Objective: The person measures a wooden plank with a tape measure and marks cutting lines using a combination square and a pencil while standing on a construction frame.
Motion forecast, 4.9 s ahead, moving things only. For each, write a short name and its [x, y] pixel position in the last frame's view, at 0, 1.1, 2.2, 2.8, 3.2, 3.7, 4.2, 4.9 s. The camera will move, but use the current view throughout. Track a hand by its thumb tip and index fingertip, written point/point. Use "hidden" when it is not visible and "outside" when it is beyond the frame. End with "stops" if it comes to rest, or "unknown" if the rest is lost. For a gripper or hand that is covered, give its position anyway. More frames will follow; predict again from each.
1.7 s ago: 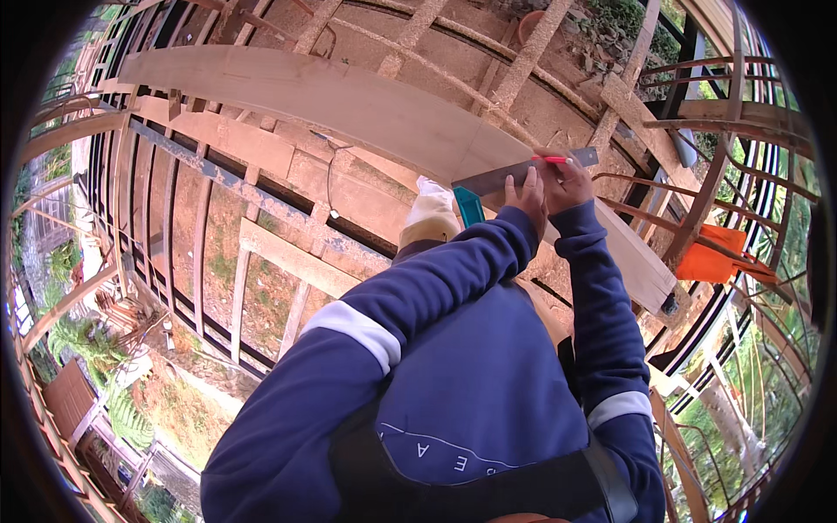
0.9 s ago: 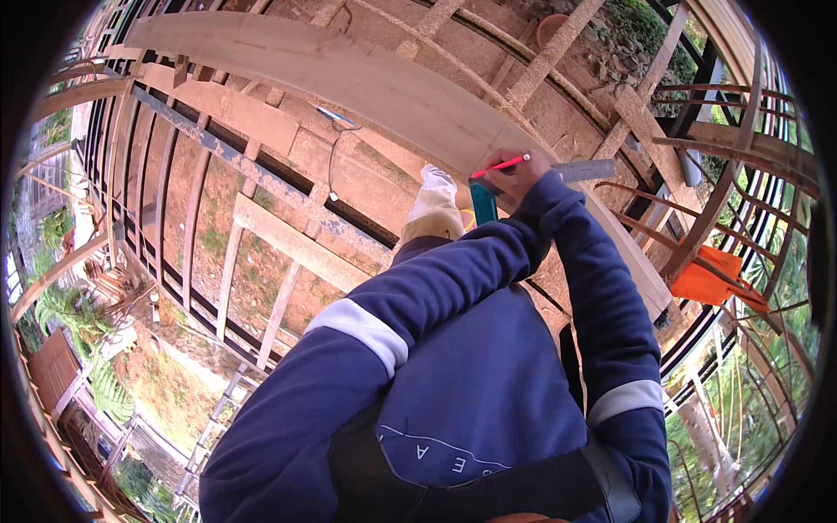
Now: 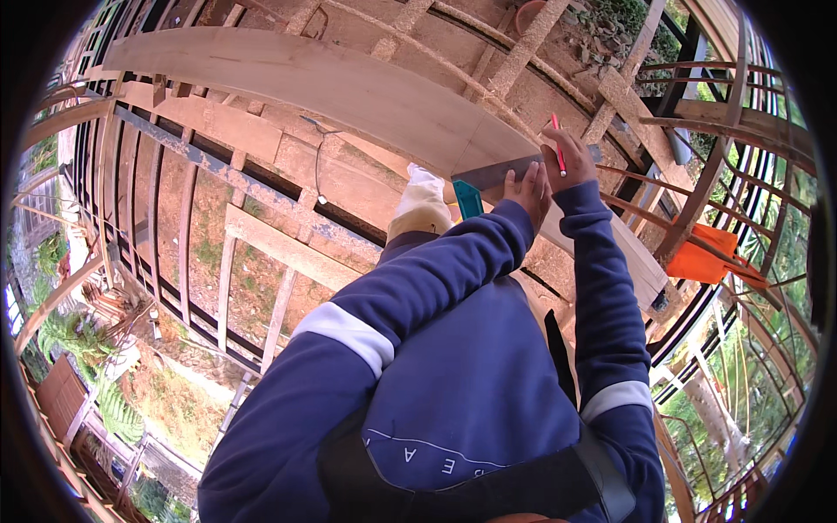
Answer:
red pencil: [558, 144] [563, 153] [566, 152] [567, 153] [566, 155] [566, 153] [519, 176] [496, 159]
left hand: [539, 207]/[546, 181] [527, 223]/[546, 176] [470, 171]/[460, 185] [470, 170]/[463, 183] stops
right hand: [540, 152]/[543, 137] [549, 167]/[557, 153] [552, 165]/[557, 150] [551, 165]/[557, 148] [551, 166]/[557, 147] [552, 165]/[556, 140] [514, 177]/[503, 165] [482, 164]/[477, 158]

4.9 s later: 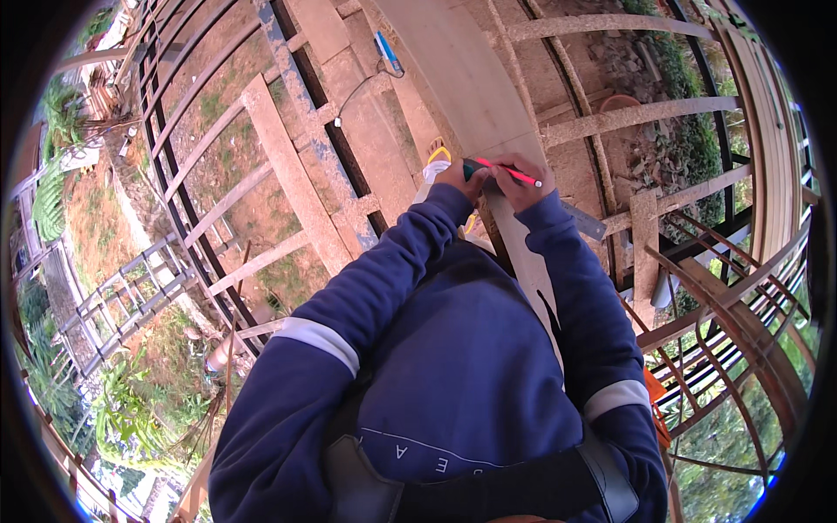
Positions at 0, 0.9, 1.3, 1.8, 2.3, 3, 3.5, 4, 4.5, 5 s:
metal square with teal handle: [497, 186] [501, 184] [511, 188] [514, 189] [514, 189] [501, 184] [495, 181] [517, 192] [456, 200] [385, 190]
red pencil: [511, 173] [531, 179] [566, 199] [586, 211] [586, 206] [523, 170] [520, 167] [603, 213] [600, 295] [562, 292]
left hand: [484, 171]/[469, 173] [484, 169]/[469, 176] [484, 169]/[467, 178] [482, 168]/[467, 178] [483, 168]/[469, 178] [486, 169]/[473, 177] [479, 170]/[468, 174] [485, 167]/[468, 176] [394, 173]/[396, 188] [335, 168]/[331, 187]
right hand: [498, 169]/[497, 161] [518, 179]/[517, 170] [555, 197]/[553, 190] [575, 208]/[574, 201] [575, 201]/[574, 195] [510, 170]/[509, 163] [510, 169]/[509, 162] [596, 212]/[594, 206] [594, 288]/[605, 280] [550, 282]/[571, 278]

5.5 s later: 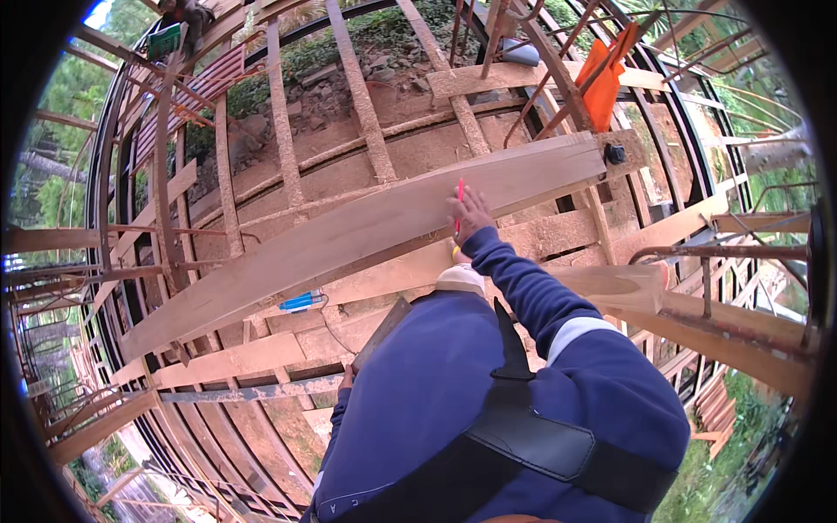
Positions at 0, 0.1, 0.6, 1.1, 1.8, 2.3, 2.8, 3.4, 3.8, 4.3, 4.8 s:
metal square with teal handle: [381, 335] [370, 348] [343, 327] [284, 285] [263, 270] [264, 270] [249, 272] stops
red pencil: [459, 207] [449, 251] [438, 235] [394, 222] [423, 326] [504, 306] [610, 200] [610, 159] [626, 149] [524, 194] [499, 176]
black tape measure: [615, 154] [615, 154] [615, 154] [615, 154] [615, 154] [615, 154] [615, 154] [609, 155] [614, 143] [516, 210] [504, 182]
left hand: [350, 364]/[356, 367] [336, 372]/[347, 372] [283, 337]/[300, 345] [228, 285]/[242, 298] [231, 282]/[216, 283] [227, 282]/[212, 280] [379, 251]/[359, 225] [387, 258]/[368, 228] [400, 241]/[374, 218] [497, 210]/[498, 209] [482, 192]/[474, 189]
right hand: [453, 217]/[451, 201] [444, 262]/[440, 242] [428, 248]/[426, 221] [383, 235]/[387, 211] [419, 315]/[425, 310] [503, 306]/[507, 304] [604, 202]/[609, 203] [599, 158]/[619, 153] [607, 152]/[615, 145] [518, 207]/[505, 195] [495, 195]/[497, 180]

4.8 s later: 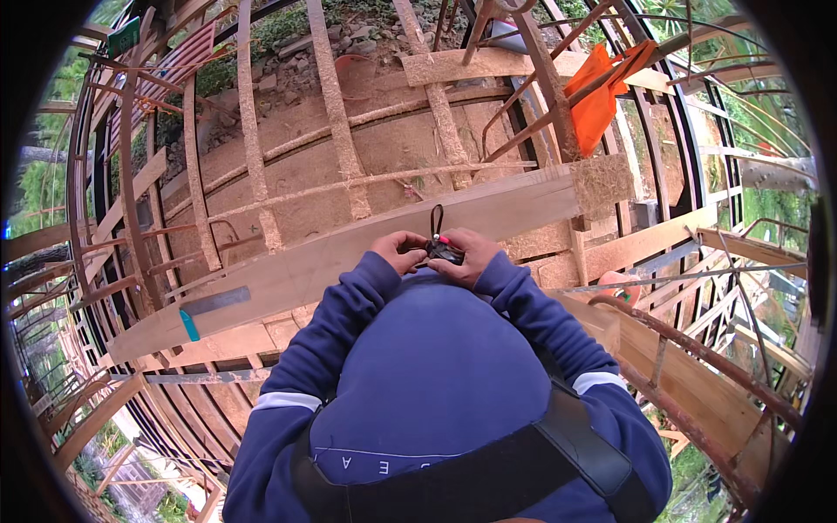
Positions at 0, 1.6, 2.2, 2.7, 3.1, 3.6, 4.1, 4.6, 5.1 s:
red pencil: [443, 239] [563, 153] [564, 154] [565, 156] [567, 159] [568, 157] [567, 156] [569, 158] [579, 180]
black tape measure: [445, 252] [567, 152] [569, 153] [571, 157] [572, 158] [573, 159] [573, 158] [574, 159] [580, 186]
left hand: [425, 251]/[419, 241] [326, 232]/[324, 230] [326, 231]/[325, 228] [325, 234]/[324, 230] [325, 234]/[325, 230] [325, 233]/[325, 229] [325, 233]/[324, 230] [325, 232]/[324, 229] [305, 270]/[302, 266]
right hand: [434, 265]/[442, 241] [564, 158]/[572, 153] [563, 160]/[572, 154] [564, 161]/[575, 157] [564, 163]/[576, 159] [566, 163]/[576, 159] [566, 162]/[576, 158] [567, 162]/[577, 159] [575, 183]/[582, 177]

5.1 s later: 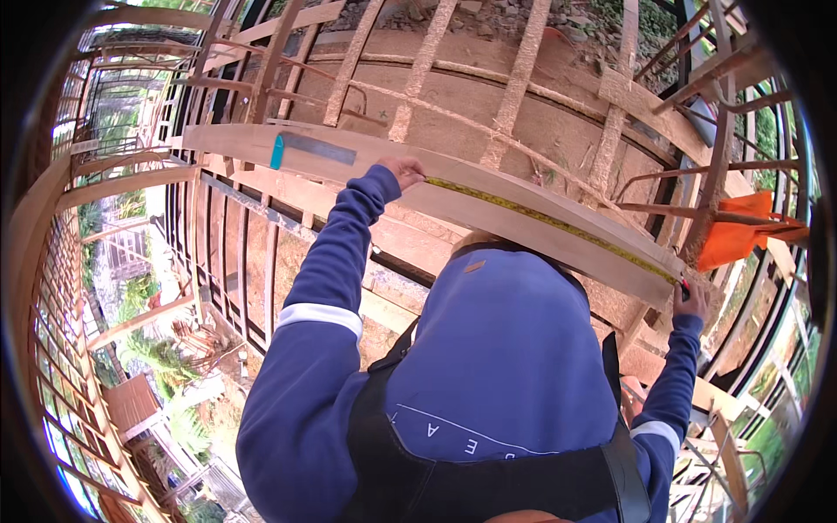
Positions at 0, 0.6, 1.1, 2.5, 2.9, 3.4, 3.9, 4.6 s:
red pencil: [683, 285] [675, 313] [677, 312] [638, 329] [613, 339] [688, 283] [600, 229] [414, 154]
black tape measure: [685, 290] [654, 335] [673, 342] [637, 351] [609, 362] [689, 291] hidden hidden
left hand: [421, 178]/[420, 173] [402, 194]/[401, 190] [392, 194]/[393, 192] [395, 200]/[397, 197] [491, 280]/[504, 260] [439, 268]/[436, 261] [447, 314]/[444, 309] [367, 333]/[369, 332]
right hand: [678, 285]/[687, 284] [669, 305]/[678, 309] [672, 313]/[680, 317] [630, 332]/[641, 333] [597, 334]/[605, 338] [684, 280]/[690, 290] [701, 260]/[711, 267] [421, 155]/[418, 148]

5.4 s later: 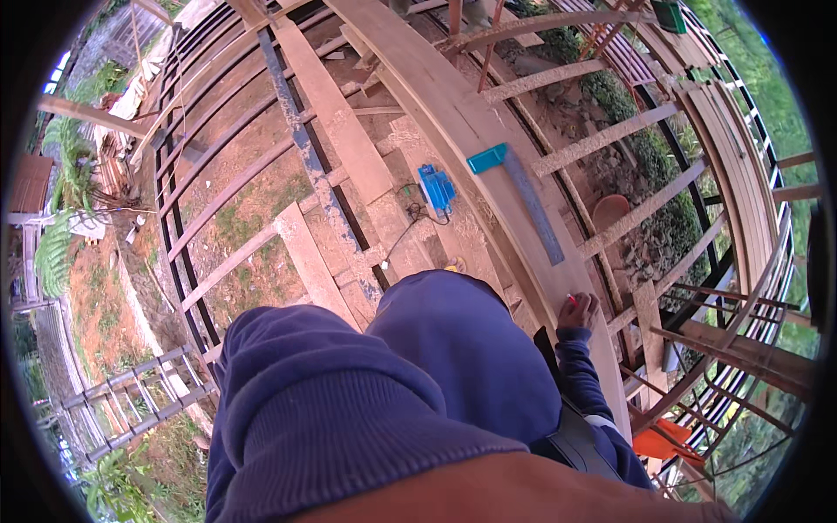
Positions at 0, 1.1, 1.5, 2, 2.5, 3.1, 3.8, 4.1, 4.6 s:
metal square with teal handle: [527, 196] [527, 196] [525, 198] [571, 306] [614, 349] [572, 285] [560, 276] [566, 276] [568, 272]
red pencil: [572, 299] [486, 323] [477, 370] [564, 444] [593, 420] [549, 341] [539, 327] stops
left hand: outside [453, 136]/[463, 132] [483, 165]/[482, 144] [537, 246]/[540, 226] [573, 342]/[572, 332] [534, 325]/[555, 304] [536, 292]/[561, 272] [538, 297]/[564, 272] [539, 298]/[566, 278]
right hand: [573, 299]/[578, 295] [488, 329]/[497, 326] [475, 371]/[476, 376] [567, 440]/[560, 440] [597, 407]/[595, 406] [536, 334]/[532, 326] [537, 313]/[529, 316] stops

